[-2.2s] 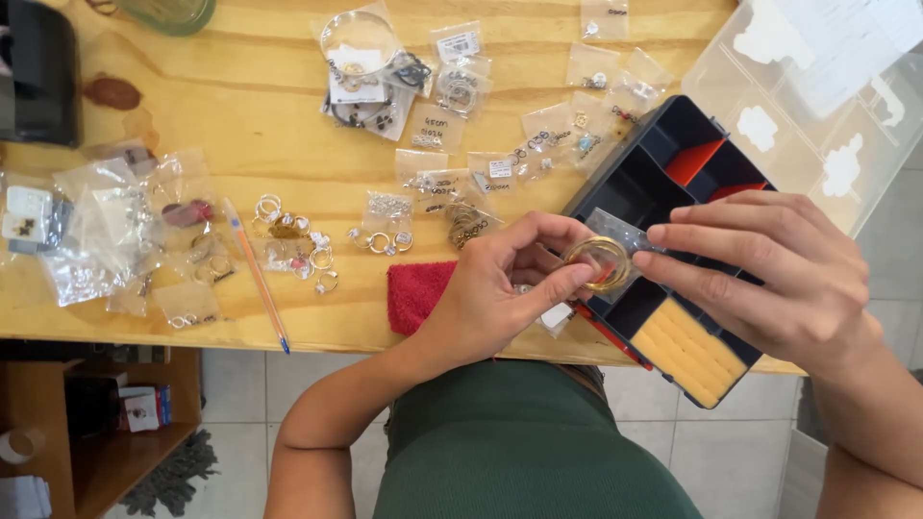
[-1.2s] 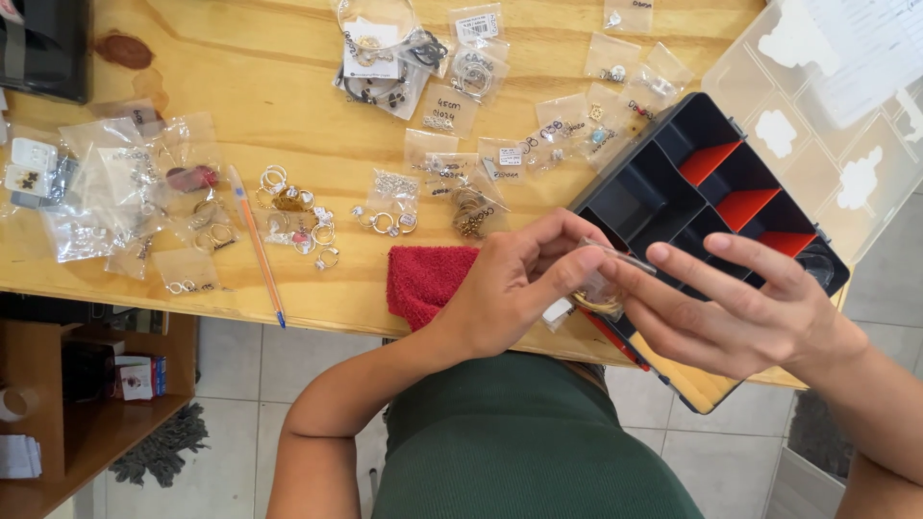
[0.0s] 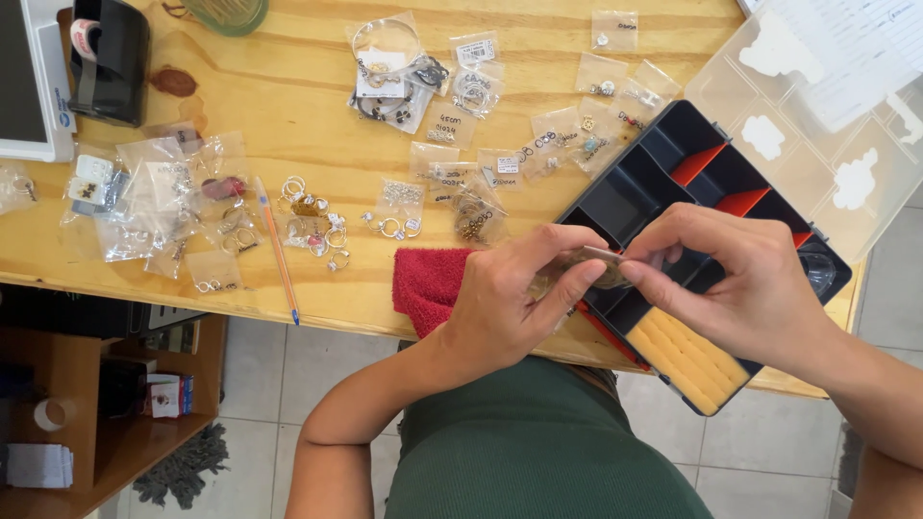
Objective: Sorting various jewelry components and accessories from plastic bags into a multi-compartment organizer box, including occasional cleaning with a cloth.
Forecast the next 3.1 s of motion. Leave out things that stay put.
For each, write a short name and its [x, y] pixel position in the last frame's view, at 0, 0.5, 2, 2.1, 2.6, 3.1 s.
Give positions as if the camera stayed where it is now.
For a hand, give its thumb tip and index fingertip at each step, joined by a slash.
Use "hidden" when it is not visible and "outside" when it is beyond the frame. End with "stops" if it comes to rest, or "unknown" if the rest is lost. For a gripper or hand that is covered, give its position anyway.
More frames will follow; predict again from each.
plastic bag of large gold hoops: [600, 270] [616, 266] [789, 177] [771, 170] [725, 186] [719, 185]
left hand: [596, 266]/[600, 247] [602, 245]/[604, 242] [576, 298]/[597, 292] [562, 300]/[585, 276] [551, 302]/[568, 285] [555, 311]/[569, 287]
right hand: [622, 270]/[628, 266] [626, 242]/[635, 251] [836, 162]/[845, 155] [814, 150]/[828, 152] [738, 178]/[750, 169] [735, 172]/[746, 173]

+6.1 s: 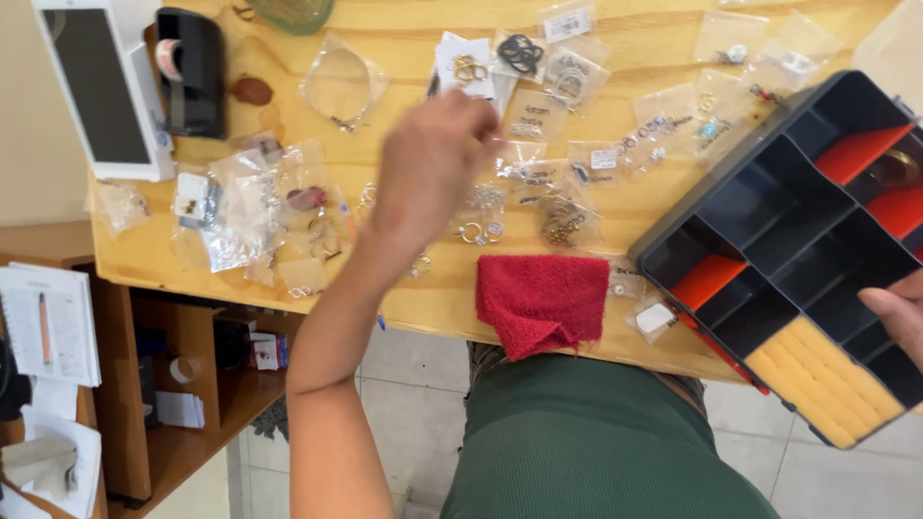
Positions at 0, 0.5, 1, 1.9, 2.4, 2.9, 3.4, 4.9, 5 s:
bunch of small gold jewelry bags: [562, 219] [572, 222] [651, 269] [639, 264] [643, 264] [636, 265] [654, 291] [677, 312] [674, 320]
small bag of gold beads: hidden hidden hidden [688, 261] [716, 262] outside [916, 163] outside outside
small bag of gold earrings: hidden hidden hidden hidden hidden hidden hidden [751, 316] [746, 341]
left hand: [509, 145]/[485, 141] [564, 243]/[571, 181] [648, 289]/[609, 248] [654, 273]/[694, 265] [665, 275]/[688, 241] [648, 270]/[673, 264] [670, 304]/[695, 295] [710, 330]/[716, 320] [718, 342]/[716, 333]
right hand: [862, 290]/[880, 307] [815, 327]/[834, 329] [718, 330]/[741, 228] [719, 261]/[719, 250] [711, 253]/[715, 246] outside [897, 162]/outside [772, 322]/[772, 278] [757, 336]/[751, 315]

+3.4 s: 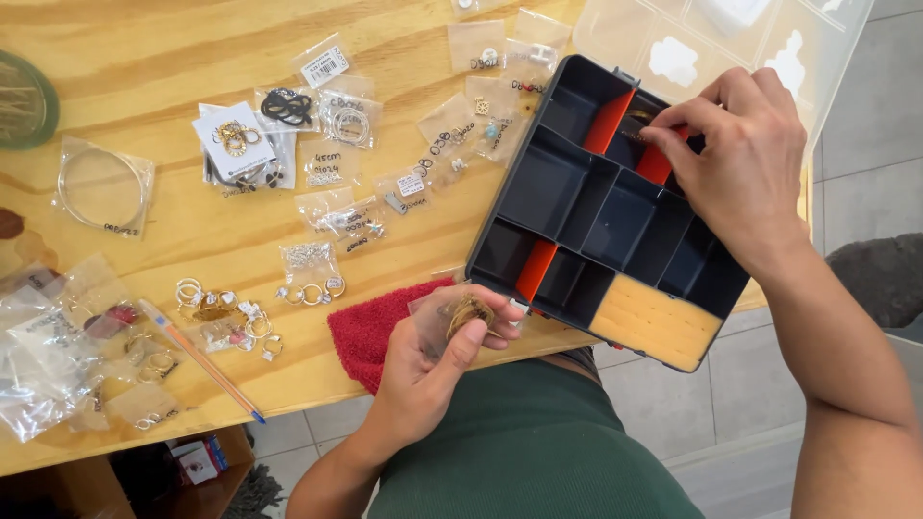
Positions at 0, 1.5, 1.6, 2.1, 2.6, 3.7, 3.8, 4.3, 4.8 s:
bunch of small gold jewelry bags: [461, 317] [491, 328] [492, 336] [470, 340] [477, 366] [498, 331] [503, 316] [545, 313] [529, 297]
small bag of gold beads: [643, 127] [624, 143] [624, 143] [624, 143] hidden hidden hidden hidden hidden
small bag of gold earrings: hidden [539, 317] [543, 342] [534, 357] [663, 129] [639, 126] [639, 129] [665, 130] [665, 130]
small bag of gold rings: hidden hidden hidden hidden hidden hidden hidden [589, 323] [638, 237]
left hand: [478, 325]/[502, 305] [527, 332]/[533, 319] [537, 341]/[538, 330] [525, 333]/[516, 327] [522, 366]/[521, 369] [487, 333]/[518, 316] [487, 327]/[523, 289] [567, 323]/[573, 284] [523, 290]/[527, 292]
right hand: [646, 121]/[663, 120] [566, 312]/[555, 271] [558, 329]/[551, 309] [559, 337]/[558, 330] [718, 117]/[727, 121] [663, 120]/[675, 128] [641, 139]/[682, 134] [589, 296]/[578, 255] [671, 227]/[661, 213]

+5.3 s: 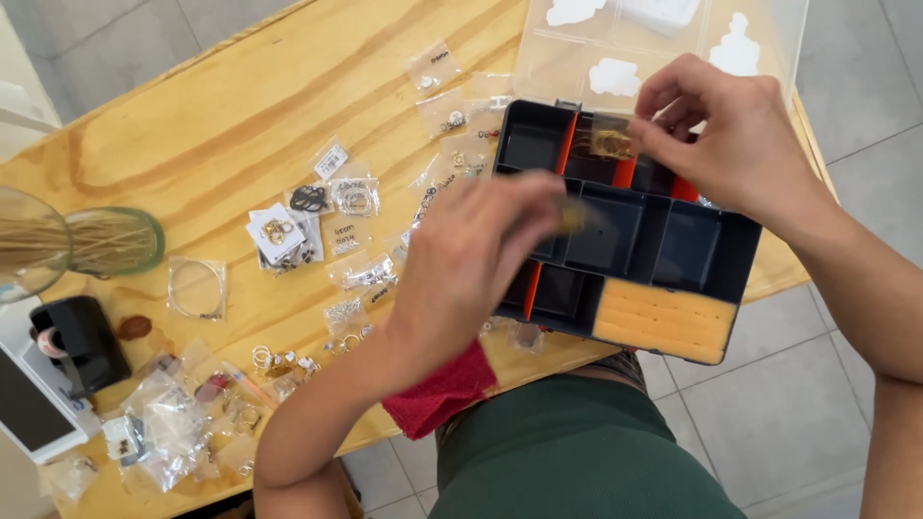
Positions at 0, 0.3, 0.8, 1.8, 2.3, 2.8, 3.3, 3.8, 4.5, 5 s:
bagged silver bangle: [196, 288] [196, 288] [196, 288] [196, 288] [196, 288] [196, 288] [196, 288] [196, 288] [165, 280] [328, 343]
red cloth: [444, 389] [444, 389] [444, 389] [444, 389] [444, 389] [444, 389] [444, 389] [444, 389] [396, 410] [444, 361]
bunch of small gold jewelry bags: [568, 218] [609, 150] hidden hidden [582, 152] stops
left hand: [554, 223]/[556, 187] [577, 147]/[588, 150] [589, 143]/[604, 145] [593, 117]/[600, 133] [431, 128]/[444, 119] [214, 370]/[212, 361] [303, 426]/[297, 422] [222, 393]/[213, 368] [170, 301]/[155, 273] [315, 362]/[294, 315]
right hand: [633, 132]/[644, 116] [625, 128]/[629, 120] [625, 131]/[629, 133] [645, 109]/[655, 107] [775, 118]/[779, 125] [527, 195]/[523, 191] [259, 244]/[251, 202] [239, 292]/[229, 234] [414, 409]/[384, 385] [424, 386]/[427, 316]

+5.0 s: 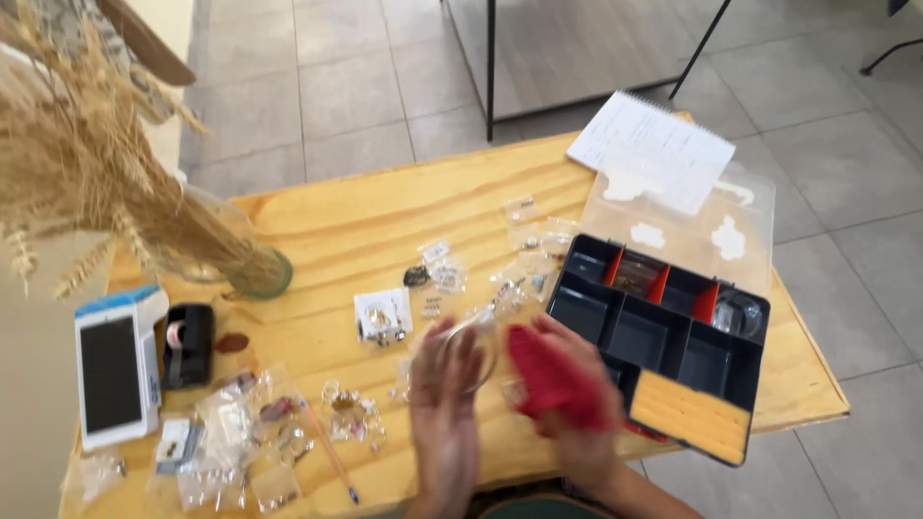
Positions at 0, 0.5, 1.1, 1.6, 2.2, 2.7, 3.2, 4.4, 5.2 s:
bagged silver bangle: [459, 358] [563, 347] [454, 437] [499, 442] [733, 355] [714, 364] stops
red cloth: [557, 378] [527, 430] [473, 386] [557, 437] outside outside [701, 456] [536, 366] [553, 347]
bagged black bracelet on white card: [385, 326] [385, 326] [385, 326] [385, 326] [385, 326] [385, 326] [385, 326] [502, 316] [477, 355]
left hand: [451, 365]/[440, 330] [494, 422]/[514, 371] [426, 440]/[420, 419] [470, 408]/[470, 395] [760, 368]/[751, 380] [773, 439]/[706, 397] [421, 269]/[422, 258] [480, 335]/[492, 316] [481, 368]/[479, 338]
right hand: [531, 403]/[544, 346] [549, 459]/[544, 370] [478, 412]/[464, 380] [539, 468]/[548, 415] outside outside [700, 484]/[671, 437] [539, 375]/[541, 344] [562, 337]/[546, 333]

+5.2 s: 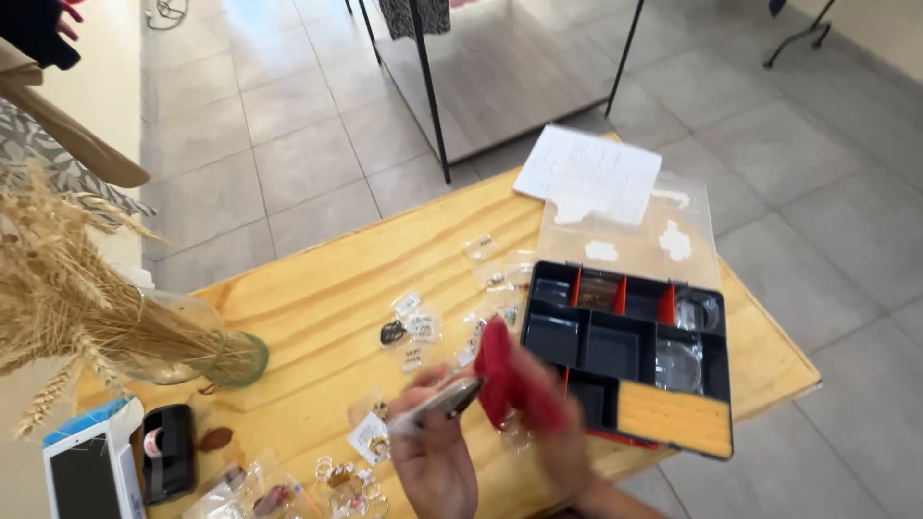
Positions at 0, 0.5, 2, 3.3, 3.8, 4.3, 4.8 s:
red cloth: [515, 381] [537, 461] [753, 518] [564, 475] [472, 440] [559, 374] [729, 498]
bagged black bracelet on white card: [437, 405] [543, 440] [706, 373] hidden [687, 367] stops
small bag of dark beads: [371, 409] [371, 409] [371, 409] [388, 418] [472, 374] [534, 442] [626, 368]
left hand: [444, 417]/[439, 387] [541, 421]/[516, 421] [678, 364]/[677, 385] [376, 413]/[365, 404] [441, 435]/[456, 406] [521, 451]/[526, 432] [633, 372]/[617, 336]
right hand: [520, 370]/[506, 368] [576, 503]/[533, 460] [783, 502]/[732, 499] [569, 476]/[568, 451] [474, 483]/[442, 449] [588, 360]/[568, 336] [805, 502]/[711, 471]

